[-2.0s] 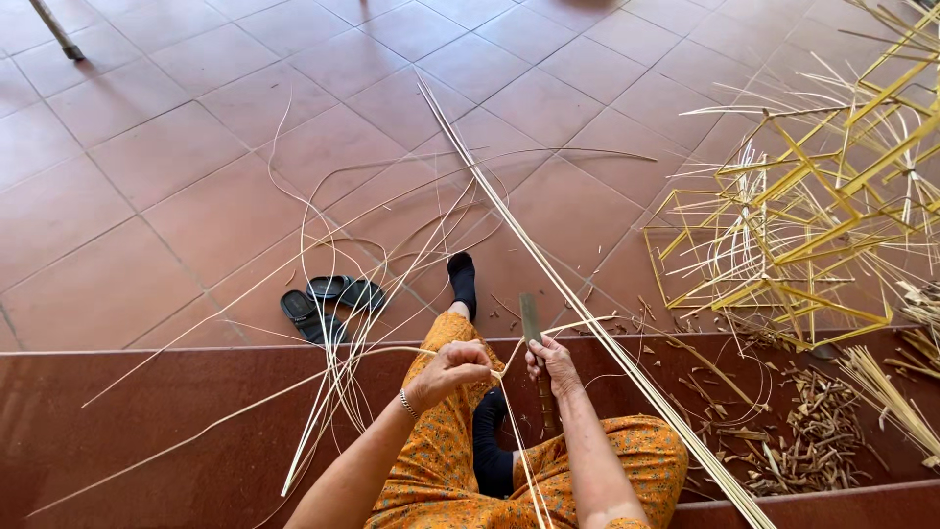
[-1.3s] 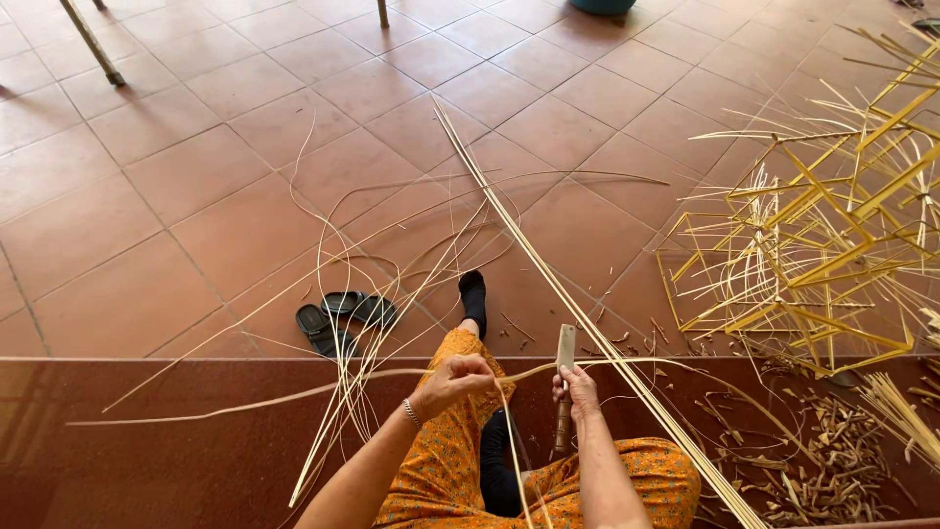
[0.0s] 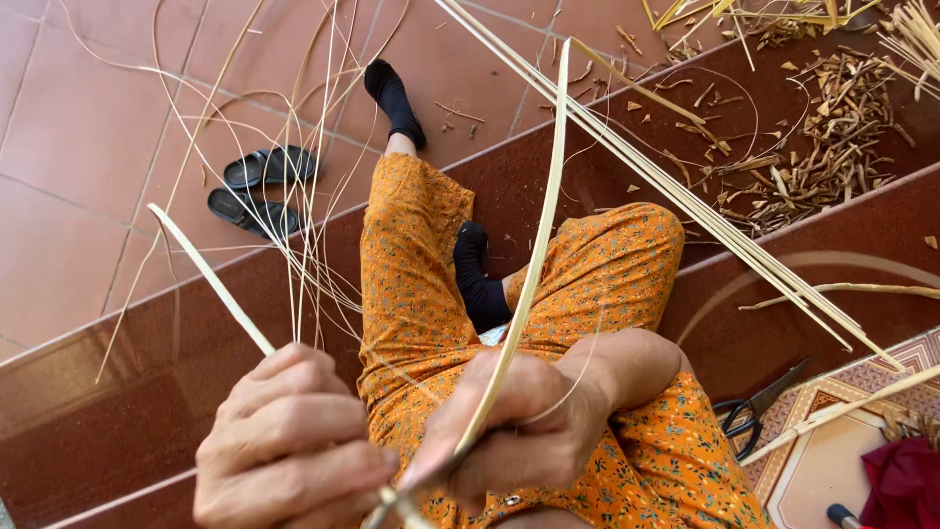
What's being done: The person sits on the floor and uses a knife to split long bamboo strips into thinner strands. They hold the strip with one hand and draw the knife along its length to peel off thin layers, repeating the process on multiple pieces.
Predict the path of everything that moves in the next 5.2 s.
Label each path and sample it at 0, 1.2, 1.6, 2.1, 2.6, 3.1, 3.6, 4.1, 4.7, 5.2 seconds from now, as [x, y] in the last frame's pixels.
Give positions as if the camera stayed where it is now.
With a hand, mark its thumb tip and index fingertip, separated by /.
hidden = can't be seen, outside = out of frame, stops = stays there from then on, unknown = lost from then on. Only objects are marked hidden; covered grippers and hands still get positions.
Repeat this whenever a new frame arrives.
cleaver knife with wooden handle: [426, 482] [482, 168] [478, 162] [504, 147] [523, 147] [547, 156] [512, 168] [444, 215] [397, 488] [472, 400]
long thin bamboo strip: [404, 497] [449, 289] [464, 268] [451, 248] [438, 226] [433, 213] [419, 171] [427, 239] [369, 478] [397, 462]
left hand: [408, 492]/[387, 446] [429, 290]/[434, 285] [406, 222]/[403, 237] [442, 226]/[426, 251] [423, 197]/[412, 226] [423, 194]/[423, 216] [411, 181]/[408, 175] [416, 241]/[409, 235] [338, 420]/[336, 401] [325, 371]/[316, 344]
right hand: [464, 480]/[429, 481] [479, 179]/[467, 182] [472, 170]/[466, 175] [495, 141]/[493, 151] [513, 137]/[512, 144] [538, 139]/[537, 145] [514, 155]/[485, 163] [456, 231]/[441, 222] [431, 454]/[390, 450] [454, 429]/[423, 430]

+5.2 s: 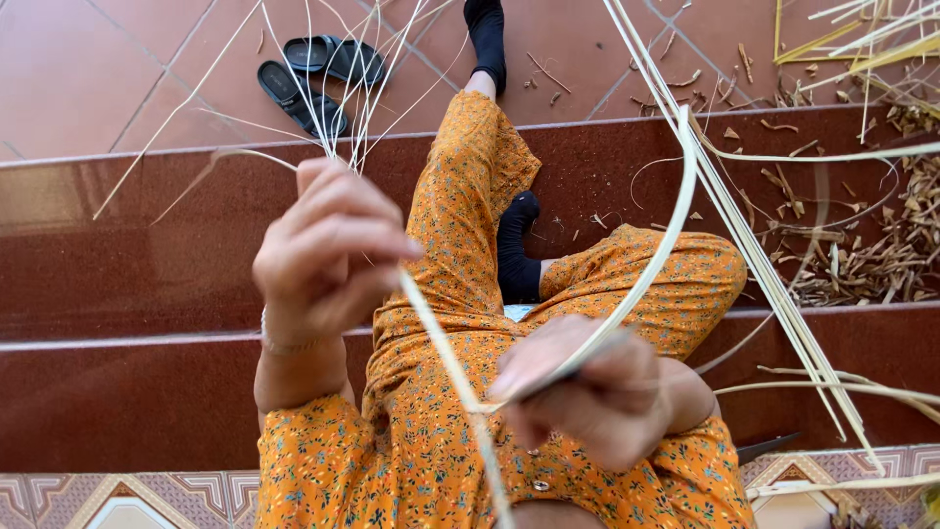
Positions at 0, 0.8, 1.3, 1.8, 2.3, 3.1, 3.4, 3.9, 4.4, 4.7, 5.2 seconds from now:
cleaver knife with wooden handle: [566, 370] [584, 171] [579, 126] [617, 127] [645, 119] [581, 134] [525, 150] [481, 471] [513, 477] [620, 272] [588, 124]
long thin bamboo strip: [473, 408] [516, 271] [537, 227] [518, 189] [485, 168] [474, 131] [493, 164] [439, 443] [459, 467] [538, 381] [506, 253]
left hand: [420, 288]/[413, 255] [500, 262]/[494, 248] [482, 198]/[471, 193] [485, 187]/[476, 185] [474, 167]/[470, 170] [469, 139]/[469, 138] [480, 170]/[479, 162] [429, 417]/[440, 392] [432, 441]/[457, 405] [493, 287]/[477, 251] [502, 237]/[492, 237]
right hand: [531, 392]/[507, 384] [578, 184]/[565, 162] [572, 139]/[564, 131] [612, 113]/[610, 116] [639, 108]/[636, 108] [582, 134]/[558, 122] [532, 163]/[505, 155] [494, 400]/[491, 396] [552, 465]/[531, 440] [593, 323]/[566, 307] [584, 130]/[567, 136]

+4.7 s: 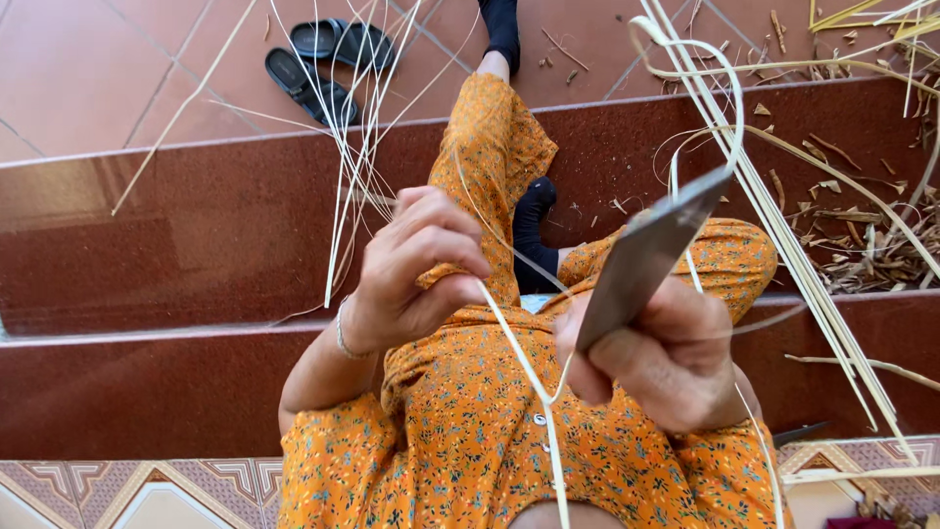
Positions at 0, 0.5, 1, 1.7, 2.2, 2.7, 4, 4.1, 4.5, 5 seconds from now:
cleaver knife with wooden handle: [629, 287] [594, 130] [586, 114] [603, 107] [610, 113] [619, 129] [560, 167] [553, 165] [559, 155] [573, 151]
long thin bamboo strip: [545, 400] [512, 265] [508, 224] [543, 198] [522, 210] [530, 201] [524, 187] [524, 189] [534, 178] [514, 169]
left hand: [497, 304]/[481, 266] [506, 251]/[497, 250] [509, 208]/[485, 221] [500, 186]/[507, 177] [523, 219]/[519, 206] [521, 212]/[513, 200] [522, 198]/[519, 184] [527, 198]/[518, 185] [508, 185]/[507, 176] [519, 177]/[514, 167]
right hand: [600, 339]/[573, 322] [590, 136]/[572, 142] [582, 109]/[575, 118] [599, 99]/[593, 103] [608, 104]/[602, 111] [617, 113]/[613, 118] [559, 150]/[543, 159] [552, 150]/[536, 158] [557, 138]/[544, 145] [570, 127]/[559, 133]

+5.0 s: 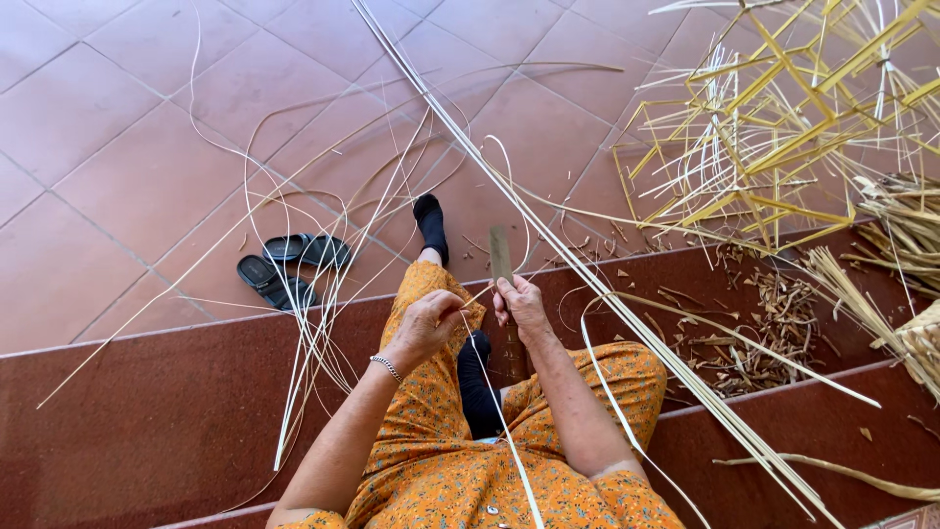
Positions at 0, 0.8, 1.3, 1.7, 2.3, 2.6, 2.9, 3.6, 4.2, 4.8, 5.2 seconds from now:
cleaver knife with wooden handle: [505, 294] [526, 287] [530, 291] [522, 290] [474, 292] [497, 323] [523, 305] [523, 290] [525, 299] [468, 329] [486, 312]
long thin bamboo strip: [461, 310] [446, 309] [440, 330] [448, 374] [420, 444] [306, 431] [298, 450] [432, 394] [453, 275] [443, 314] [443, 323]
left hand: [466, 314]/[461, 306] [450, 314]/[449, 310] [409, 290]/[418, 293] [393, 289]/[393, 278] [417, 328]/[420, 335] [315, 268]/[319, 278] [292, 278]/[299, 290] [377, 308]/[374, 281] [451, 280]/[455, 288] [429, 323]/[435, 333] [397, 355]/[406, 363]
right hand: [499, 276]/[492, 282] [517, 266]/[513, 272] [521, 271]/[515, 276] [518, 276]/[507, 278] [475, 288]/[470, 281] [492, 312]/[492, 301] [522, 292]/[522, 283] [527, 278]/[518, 272] [528, 281]/[523, 279] [471, 319]/[454, 306] [488, 305]/[482, 292]

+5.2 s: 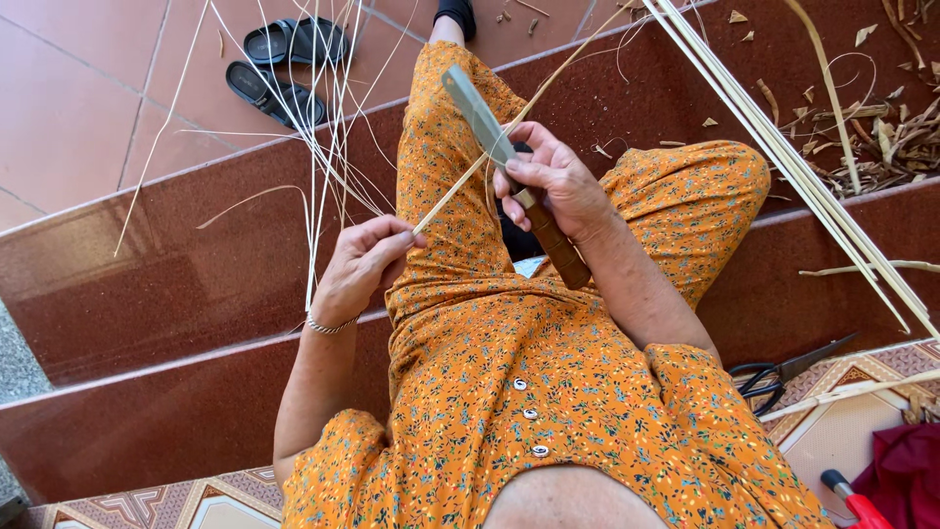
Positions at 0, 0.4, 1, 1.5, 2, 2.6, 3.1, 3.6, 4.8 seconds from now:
cleaver knife with wooden handle: [510, 169] [488, 182] [529, 157] [484, 201] [520, 161] [566, 126] [592, 104] [596, 106] [542, 146]
long thin bamboo strip: [455, 191] [456, 197] [469, 184] [470, 185] [467, 193] [465, 170] [456, 159] [430, 159] [485, 174]
left hand: [407, 235]/[420, 243] [443, 221]/[451, 214] [430, 224]/[440, 218] [453, 212]/[462, 206] [427, 241]/[437, 233] [366, 247]/[374, 238] [307, 250]/[312, 238] [248, 250]/[255, 243] [446, 212]/[439, 211]
right hand: [511, 160]/[504, 140] [492, 185]/[492, 162] [531, 150]/[525, 129] [487, 201]/[476, 175] [525, 161]/[523, 141] [564, 121]/[570, 99] [592, 98]/[600, 80] [597, 98]/[604, 78] [543, 137]/[545, 120]

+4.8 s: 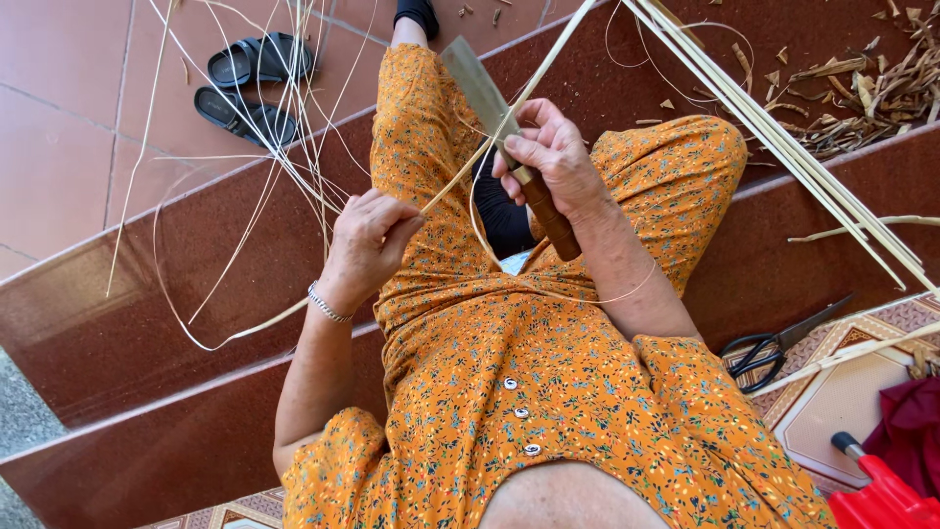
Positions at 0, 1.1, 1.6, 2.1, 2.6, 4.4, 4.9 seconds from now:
cleaver knife with wooden handle: [508, 144] [562, 103] [548, 110] [571, 104] [608, 107] [579, 65] [554, 92]
long thin bamboo strip: [455, 178] [431, 165] [439, 159] [462, 155] [475, 151] [422, 69] [388, 98]
left hand: [421, 220]/[414, 219] [304, 259]/[303, 252] [389, 221]/[378, 180] [423, 185]/[422, 184] [385, 199]/[385, 199] unknown
right hand: [507, 135]/[508, 119] [566, 93]/[567, 61] [546, 98]/[553, 89] [570, 101]/[570, 73] [618, 97]/[626, 42] [553, 78]/[583, 17] [524, 89]/[535, 66]

